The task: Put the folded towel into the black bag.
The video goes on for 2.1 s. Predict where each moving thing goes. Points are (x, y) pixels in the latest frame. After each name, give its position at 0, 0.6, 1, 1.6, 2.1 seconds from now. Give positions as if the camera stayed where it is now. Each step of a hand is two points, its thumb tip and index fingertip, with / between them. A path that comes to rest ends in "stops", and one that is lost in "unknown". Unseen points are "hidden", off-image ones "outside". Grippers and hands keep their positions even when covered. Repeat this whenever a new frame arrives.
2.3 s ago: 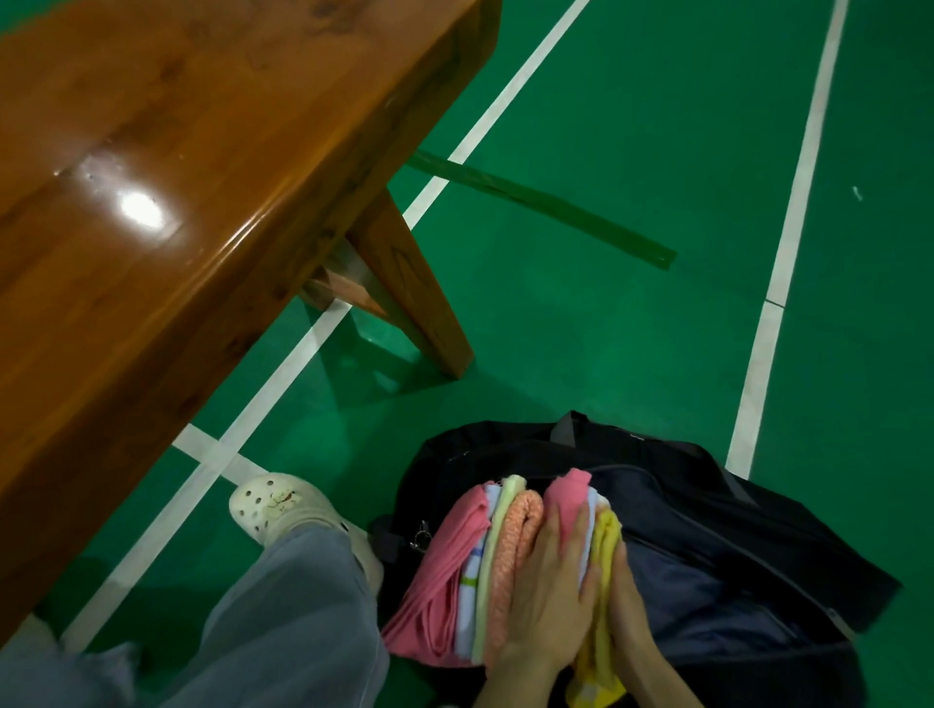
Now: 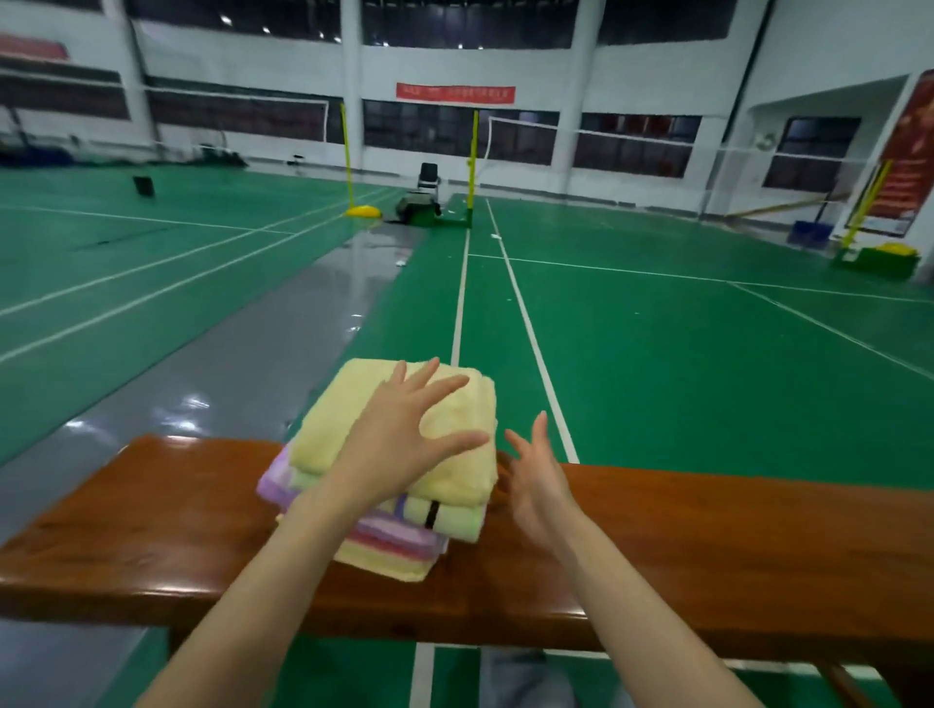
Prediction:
yellow, green and lilac towel bundle: (397, 435) (386, 443) (395, 433) (415, 422) (413, 408)
left hand: (506, 431)/(483, 367) (428, 527)/(456, 415) (427, 492)/(440, 390) (429, 493)/(456, 385) (419, 506)/(438, 390)
right hand: (536, 413)/(504, 431) (494, 441)/(449, 474) (510, 459)/(455, 494) (451, 410)/(424, 429) (420, 385)/(424, 413)

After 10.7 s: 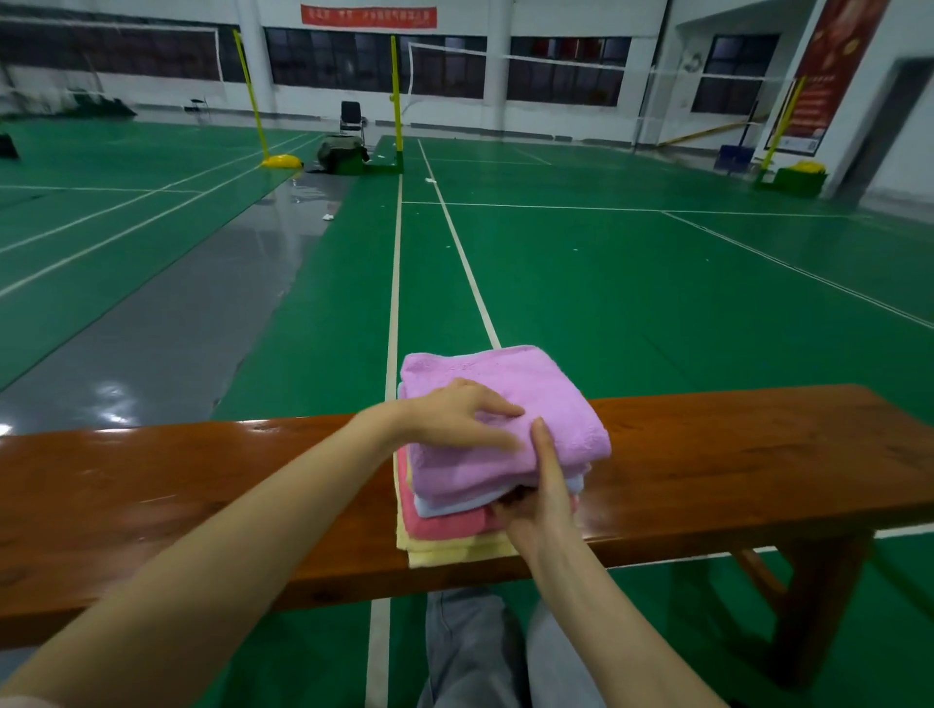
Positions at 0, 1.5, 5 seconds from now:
purple and light blue towel bundle: (499, 420) outside outside
left hand: (526, 441)/(524, 405) outside outside
right hand: (523, 417)/(510, 430) outside outside

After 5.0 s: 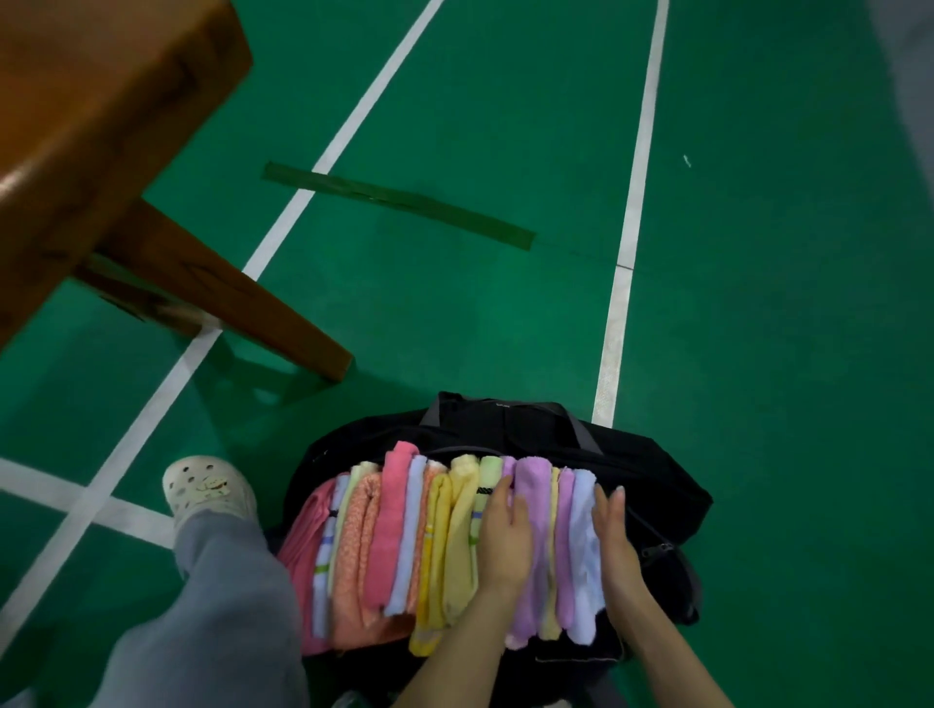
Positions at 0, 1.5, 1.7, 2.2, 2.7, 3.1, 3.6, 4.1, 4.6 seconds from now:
pink, blue and pale yellow towel bundle: hidden hidden hidden hidden outside (761, 563) (631, 533) (659, 569) (628, 563)

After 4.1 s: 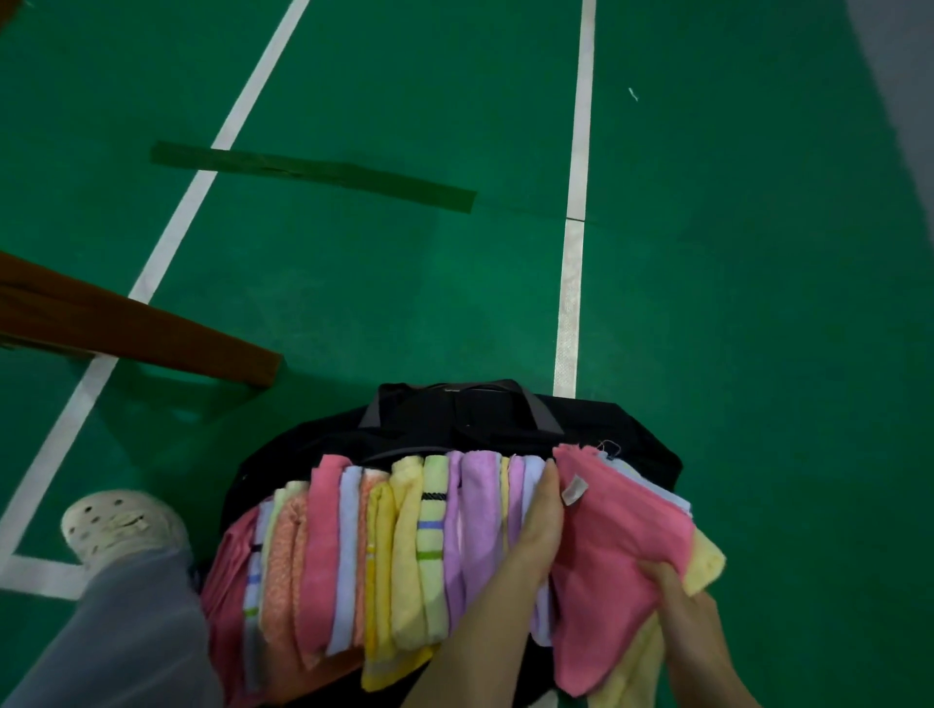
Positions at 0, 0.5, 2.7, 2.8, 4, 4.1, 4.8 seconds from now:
pink, blue and pale yellow towel bundle: (625, 562) (587, 565) (525, 525) (526, 523) (521, 529) (520, 529) (526, 511)
black duffel bag: (452, 533) (452, 533) (452, 533) (452, 533) (475, 553) (473, 557) (463, 552)
left hand: (559, 458)/(574, 477) (548, 456)/(563, 478) (514, 616)/(497, 621) (521, 607)/(527, 615) (515, 592)/(521, 580) (489, 616)/(535, 605) (624, 647)/(613, 623)
right hand: (637, 560)/(634, 559) (601, 537)/(587, 559) (536, 517)/(549, 493) (558, 545)/(570, 526) (697, 660)/(694, 633) (690, 652)/(689, 626) (653, 595)/(640, 587)

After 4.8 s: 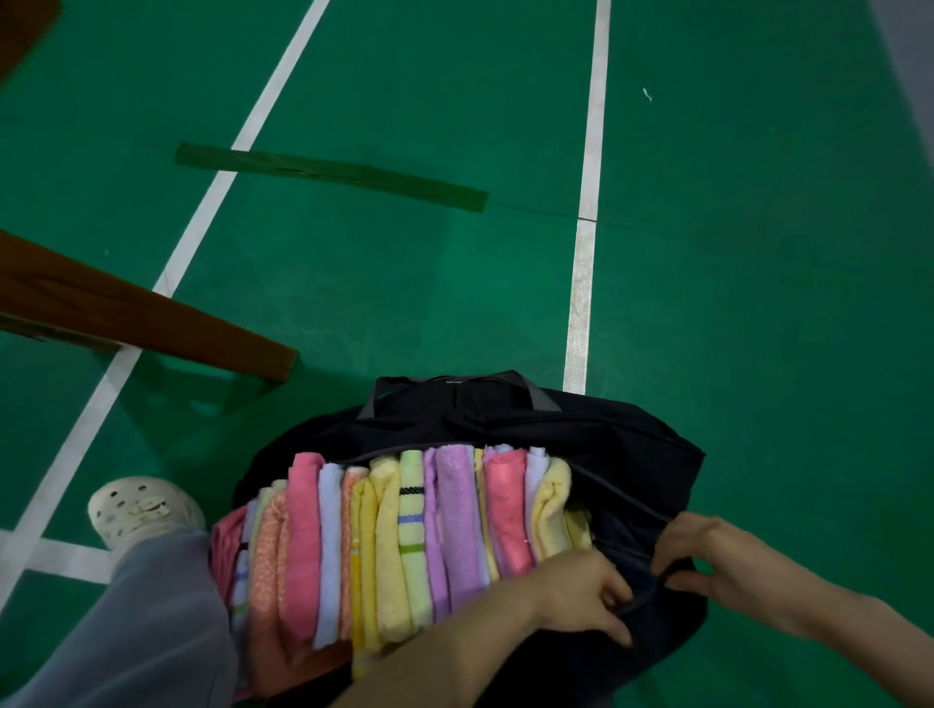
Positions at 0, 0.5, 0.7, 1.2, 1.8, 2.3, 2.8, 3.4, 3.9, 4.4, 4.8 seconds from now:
left hand: (632, 639)/(622, 616) (617, 616)/(605, 607) (612, 614)/(602, 603) (621, 612)/(604, 603) (681, 513)/(658, 504) (656, 528)/(650, 515) (670, 535)/(658, 503) (654, 505)/(643, 510) (649, 497)/(632, 498) (632, 499)/(634, 513) (620, 493)/(628, 504)
right hand: (662, 589)/(649, 581) (670, 528)/(673, 505) (656, 521)/(668, 511) (661, 516)/(698, 538) (676, 518)/(684, 541) (661, 551)/(652, 491) (681, 541)/(695, 552) (681, 566)/(663, 500) (672, 541)/(667, 527) (681, 525)/(673, 495) (652, 554)/(649, 489)

